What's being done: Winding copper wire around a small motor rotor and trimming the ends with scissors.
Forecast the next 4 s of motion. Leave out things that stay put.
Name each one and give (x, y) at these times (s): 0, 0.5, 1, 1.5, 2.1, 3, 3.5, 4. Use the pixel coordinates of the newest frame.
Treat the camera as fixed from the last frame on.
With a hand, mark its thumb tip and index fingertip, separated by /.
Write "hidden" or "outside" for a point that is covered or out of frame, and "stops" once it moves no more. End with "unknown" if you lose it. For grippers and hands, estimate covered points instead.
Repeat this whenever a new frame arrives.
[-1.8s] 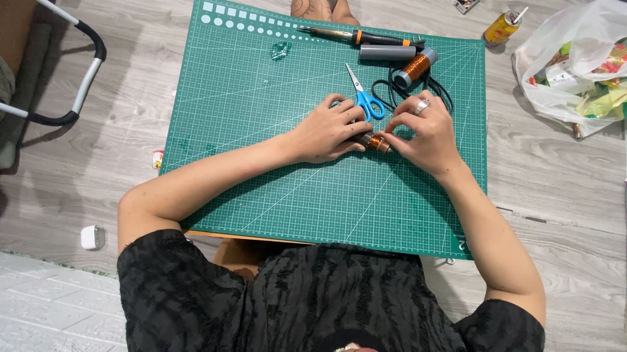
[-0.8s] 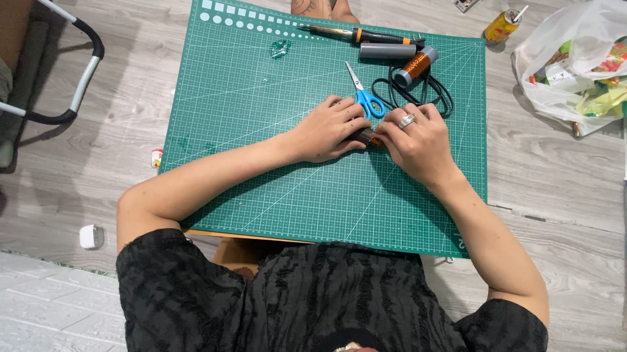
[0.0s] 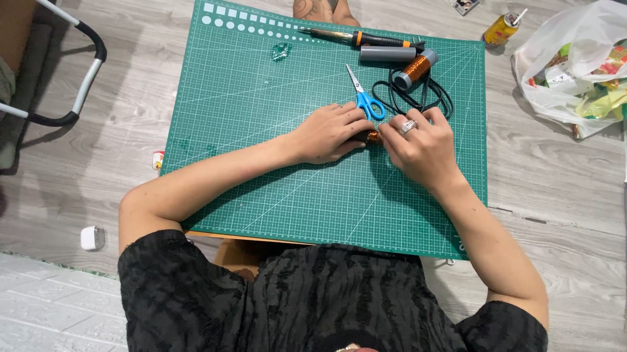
small motor rotor with copper windings: (369, 137) (369, 137) (369, 140) (369, 139) (356, 107) (353, 104) (356, 110) (330, 80)
left hand: (367, 142)/(370, 129) (366, 140)/(371, 127) (366, 147)/(368, 129) (368, 145)/(367, 130) (359, 114)/(353, 99) (360, 113)/(355, 97) (361, 118)/(357, 100) (338, 86)/(332, 74)
right hand: (383, 123)/(390, 130) (383, 125)/(386, 127) (382, 126)/(383, 126) (400, 112)/(398, 113) (453, 90)/(451, 87) (422, 94)/(420, 100) (423, 100)/(424, 101) (426, 109)/(430, 108)

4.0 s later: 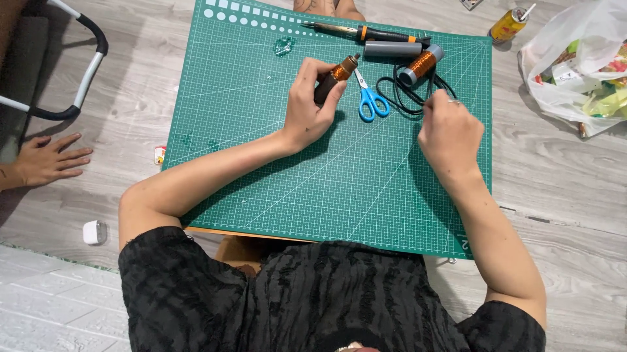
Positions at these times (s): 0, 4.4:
small motor rotor with copper windings: (335, 77) (330, 115)
left hand: (343, 84)/(337, 71) (326, 115)/(335, 110)
right hand: (431, 108)/(435, 106) (564, 87)/(569, 76)

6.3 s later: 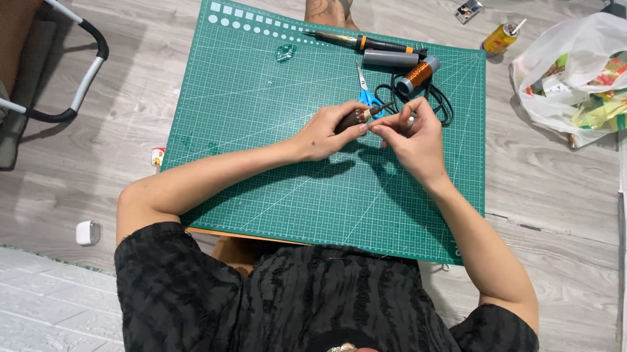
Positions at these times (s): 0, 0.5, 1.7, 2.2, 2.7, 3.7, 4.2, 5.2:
small motor rotor with copper windings: (358, 117) (359, 124) (354, 128) (350, 124) (351, 127) (357, 135) (357, 129) (353, 127)
left hand: (365, 127)/(371, 115) (367, 129)/(364, 126) (362, 128)/(356, 132) (358, 125)/(357, 124) (361, 132)/(354, 117) (365, 138)/(362, 124) stops
right hand: (375, 127)/(404, 121) (372, 132)/(402, 122) (362, 132)/(397, 121) (366, 136)/(391, 114) (375, 138)/(373, 134) (374, 133)/(372, 138) (376, 132)/(371, 134) (372, 136)/(364, 131)

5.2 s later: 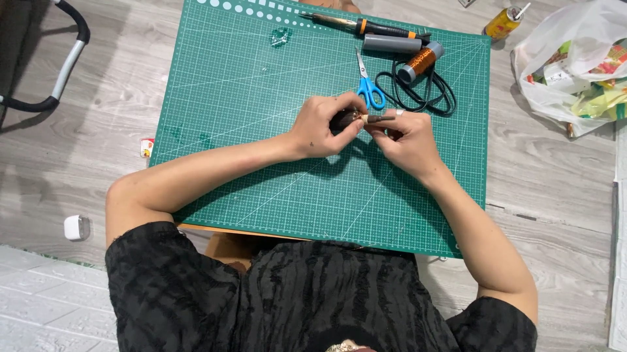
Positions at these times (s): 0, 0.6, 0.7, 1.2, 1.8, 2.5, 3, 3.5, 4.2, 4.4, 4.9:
small motor rotor with copper windings: (353, 117) (357, 137) (357, 137) (354, 116) (351, 106) (358, 136) (352, 114) (352, 116) (354, 106) (356, 112) (359, 119)
left hand: (361, 120)/(365, 115) (365, 143)/(369, 123) (365, 143)/(367, 123) (364, 119)/(362, 112) (355, 104)/(362, 106) (365, 140)/(365, 124) (363, 115)/(361, 108) (361, 120)/(364, 116) (361, 107)/(365, 98) (363, 112)/(374, 110) (368, 122)/(376, 113)
right hand: (371, 126)/(364, 122) (375, 121)/(375, 122) (375, 122)/(375, 123) (378, 123)/(368, 124) (379, 125)/(365, 121) (382, 114)/(380, 115) (373, 124)/(370, 127) (383, 119)/(374, 119) (380, 121)/(373, 127) (380, 124)/(374, 129) (379, 128)/(373, 126)

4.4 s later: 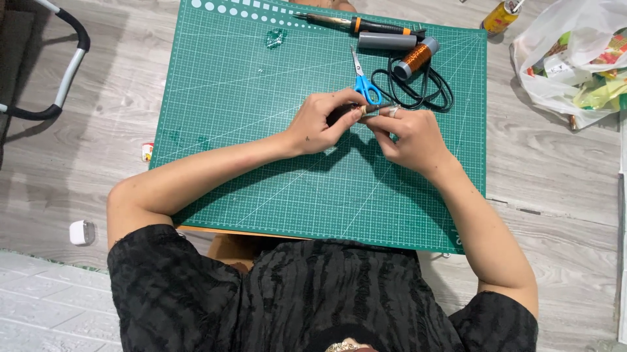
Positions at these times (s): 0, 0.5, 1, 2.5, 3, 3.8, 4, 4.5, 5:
small motor rotor with copper windings: (351, 111) (354, 118) (349, 109) (351, 120) (355, 134) (352, 109) (351, 108) (353, 120) (352, 124)
left hand: (357, 111)/(368, 108) (362, 121)/(370, 111) (360, 112)/(362, 105) (362, 127)/(364, 115) (364, 140)/(364, 124) (366, 114)/(366, 100) (367, 116)/(365, 99) (368, 125)/(367, 115) (361, 129)/(363, 121)
right hand: (375, 122)/(369, 128) (375, 126)/(368, 124) (375, 121)/(372, 125) (376, 126)/(368, 124) (374, 118)/(375, 119) (379, 118)/(370, 121) (379, 119)/(370, 123) (376, 122)/(360, 117) (375, 127)/(358, 121)

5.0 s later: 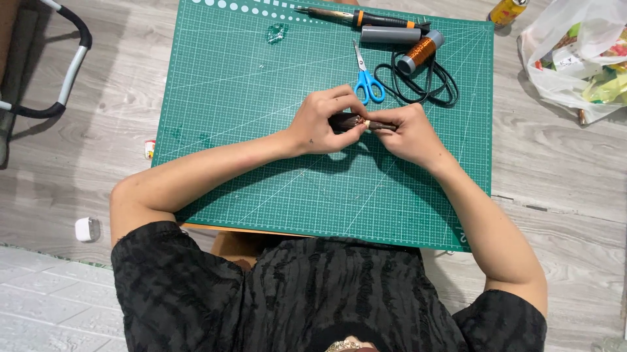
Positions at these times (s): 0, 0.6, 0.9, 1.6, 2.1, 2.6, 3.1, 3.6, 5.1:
small motor rotor with copper windings: (354, 121) (353, 126) (356, 130) (351, 106) (355, 127) (354, 132) (352, 115) (350, 111) (358, 134)
left hand: (364, 126)/(365, 117) (359, 131)/(364, 122) (364, 135)/(368, 118) (359, 103)/(363, 99) (366, 129)/(365, 124) (365, 137)/(363, 131) (362, 113)/(365, 108) (359, 107)/(367, 104) (367, 139)/(371, 128)
right hand: (377, 124)/(360, 118) (372, 123)/(365, 123) (377, 117)/(378, 119) (376, 125)/(366, 120) (379, 118)/(371, 114) (380, 114)/(382, 116) (375, 117)/(373, 118) (375, 123)/(365, 119) (376, 121)/(378, 117)

